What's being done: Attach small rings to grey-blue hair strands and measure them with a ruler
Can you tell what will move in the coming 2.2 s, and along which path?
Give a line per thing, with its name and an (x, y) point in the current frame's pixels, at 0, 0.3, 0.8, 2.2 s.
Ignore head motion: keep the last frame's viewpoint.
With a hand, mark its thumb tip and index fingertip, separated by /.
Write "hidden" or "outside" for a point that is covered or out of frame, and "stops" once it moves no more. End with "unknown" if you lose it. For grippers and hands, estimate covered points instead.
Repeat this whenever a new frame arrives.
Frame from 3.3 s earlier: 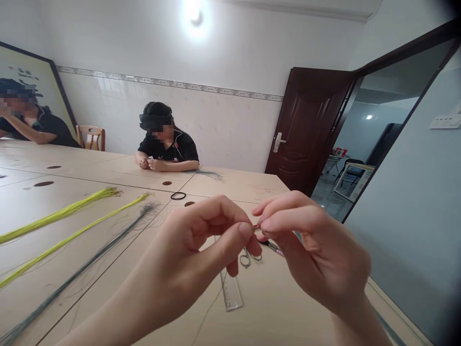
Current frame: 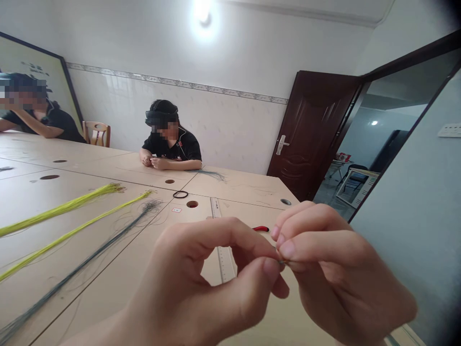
thin grey-blue strand with small ring: (282, 261) (282, 262) (281, 262) (274, 250)
left hand: (269, 258)/(283, 284) (270, 258)/(283, 283) (265, 259)/(280, 288) (272, 242)/(264, 264)
right hand: (285, 252)/(280, 261) (287, 255)/(281, 261) (285, 255)/(280, 264) (285, 245)/(283, 242)

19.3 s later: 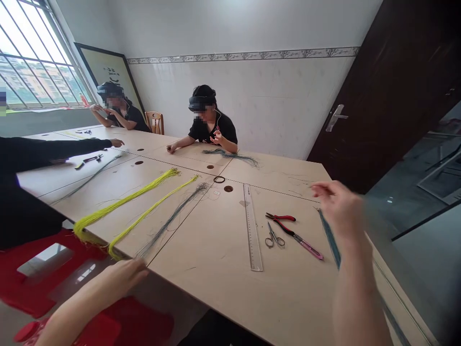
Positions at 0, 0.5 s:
thin grey-blue strand with small ring: (230, 224) (260, 221)
left hand: (157, 267)/(150, 269) (262, 219)/(263, 228)
right hand: (316, 187)/(313, 188) (268, 222)/(261, 224)

